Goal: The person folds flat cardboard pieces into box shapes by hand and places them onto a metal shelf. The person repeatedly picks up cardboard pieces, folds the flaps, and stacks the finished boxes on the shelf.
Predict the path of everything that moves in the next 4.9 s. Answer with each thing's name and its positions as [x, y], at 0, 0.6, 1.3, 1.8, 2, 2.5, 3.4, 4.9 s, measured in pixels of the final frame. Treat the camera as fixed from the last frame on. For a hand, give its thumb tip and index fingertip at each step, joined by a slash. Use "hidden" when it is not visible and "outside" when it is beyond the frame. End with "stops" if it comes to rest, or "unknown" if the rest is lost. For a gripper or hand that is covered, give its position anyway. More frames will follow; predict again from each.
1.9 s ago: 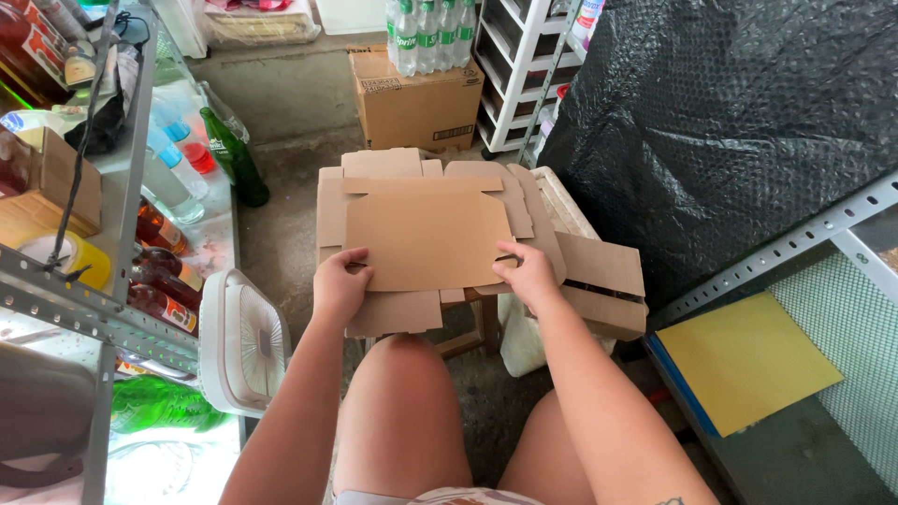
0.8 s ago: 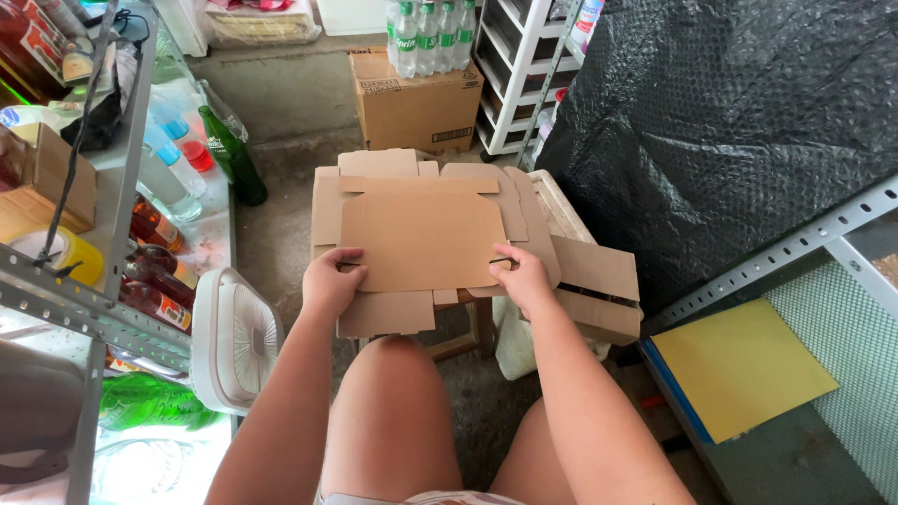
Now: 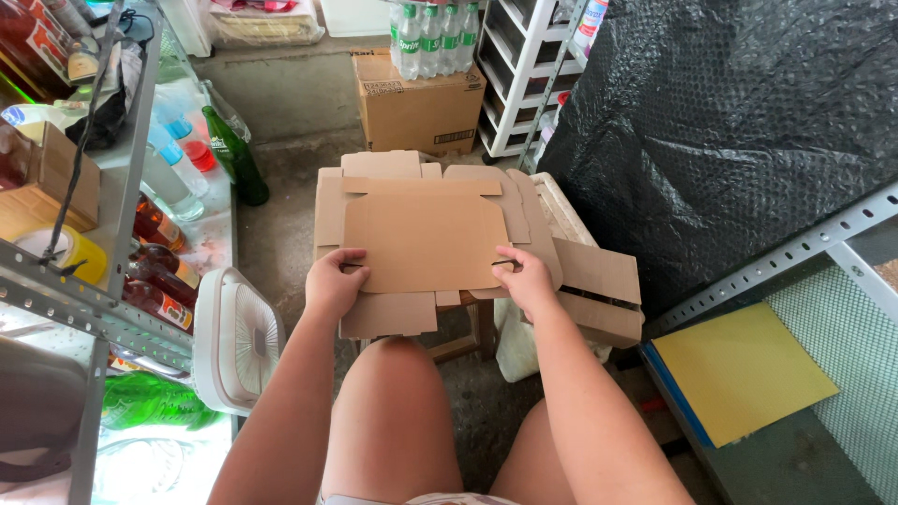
brown die-cut cardboard box blank: [424, 236] [424, 236] [424, 235] [425, 236] [425, 235] [425, 237] [547, 260] outside
left hand: [369, 270]/[363, 254] [369, 271]/[363, 254] [368, 270]/[363, 253] [368, 270]/[363, 253] [368, 270]/[363, 253] [369, 270]/[362, 253] [455, 302]/[449, 258] outside
right hand: [493, 269]/[502, 247] [494, 268]/[502, 247] [494, 268]/[502, 248] [492, 269]/[502, 248] [493, 267]/[501, 248] [494, 267]/[502, 248] [624, 322]/[645, 295] outside

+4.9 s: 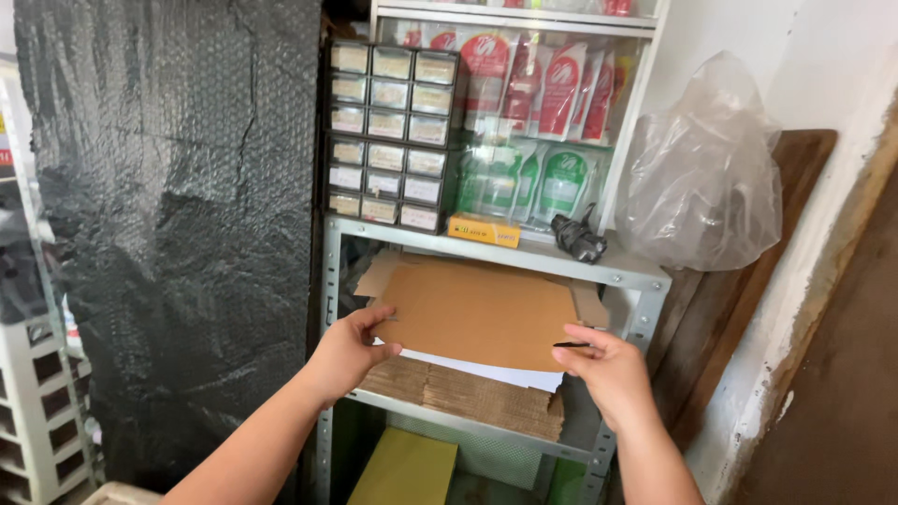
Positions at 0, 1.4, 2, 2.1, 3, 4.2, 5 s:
left hand: [399, 348]/[395, 311] [415, 314]/[412, 297] [414, 313]/[415, 306] [415, 314]/[415, 309] [427, 344]/[435, 312] [429, 400]/[430, 348] outside
right hand: [556, 353]/[564, 328] [538, 327]/[544, 312] [542, 325]/[537, 311] [538, 324]/[527, 321] [518, 333]/[520, 335] [485, 359]/[495, 335] [289, 445]/[290, 436]

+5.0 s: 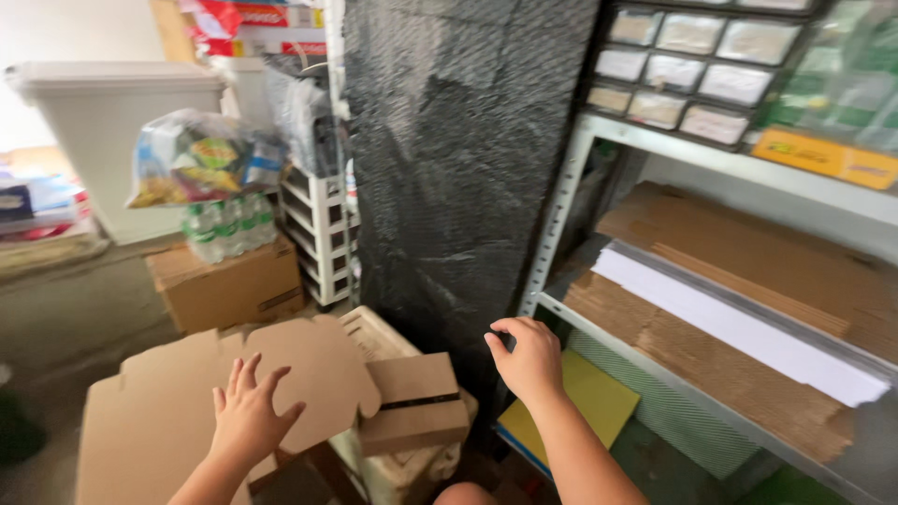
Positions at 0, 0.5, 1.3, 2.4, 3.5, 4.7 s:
brown die-cut cardboard box blank: [224, 400] [224, 400] [224, 400] [219, 409] [213, 408] [155, 420]
left hand: [303, 406]/[287, 368] [225, 441]/[213, 429] [233, 449]/[218, 426] [235, 447]/[218, 424] [235, 447]/[217, 425] [76, 455]/[88, 442]
right hand: [492, 335]/[494, 328] [376, 368]/[381, 364] [366, 399]/[383, 385] [371, 389]/[383, 381] [398, 361]/[377, 374] [252, 357]/[200, 370]

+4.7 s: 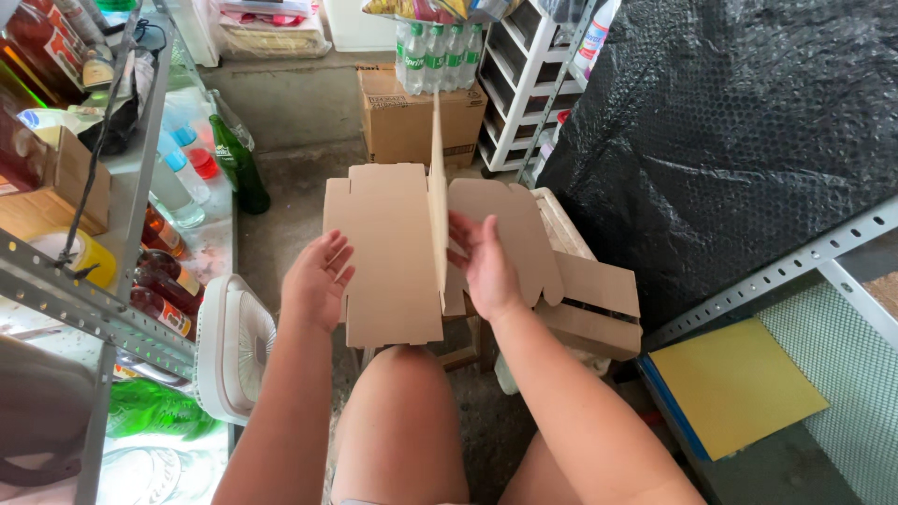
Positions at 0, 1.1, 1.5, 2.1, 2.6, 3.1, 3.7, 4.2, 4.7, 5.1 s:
brown die-cut cardboard box blank: [425, 245] [380, 250] [422, 227] [465, 227] [436, 224] stops
left hand: [329, 240]/[334, 232] [304, 279]/[290, 261] [327, 252]/[310, 246] [405, 257]/[385, 257] [366, 259]/[339, 251] [365, 267]/[327, 244] stops
right hand: [499, 213]/[441, 206] [426, 272]/[431, 259] [450, 255]/[461, 245] [438, 262]/[445, 262] [513, 254]/[526, 259] [517, 256]/[526, 259] stops

